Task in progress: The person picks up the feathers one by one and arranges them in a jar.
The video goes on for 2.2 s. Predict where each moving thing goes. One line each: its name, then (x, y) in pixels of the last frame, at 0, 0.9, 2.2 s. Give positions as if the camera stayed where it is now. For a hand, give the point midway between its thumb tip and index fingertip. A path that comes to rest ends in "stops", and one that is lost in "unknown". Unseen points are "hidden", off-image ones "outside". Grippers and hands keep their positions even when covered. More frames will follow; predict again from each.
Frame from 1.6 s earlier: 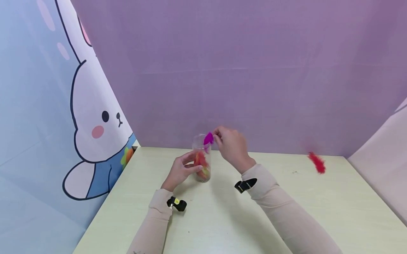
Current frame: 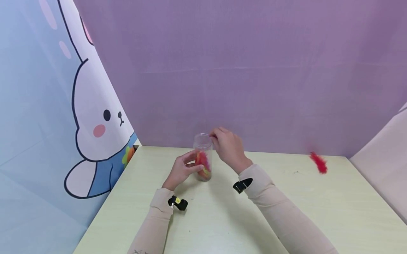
right hand: (209, 138) (261, 161) (324, 181)

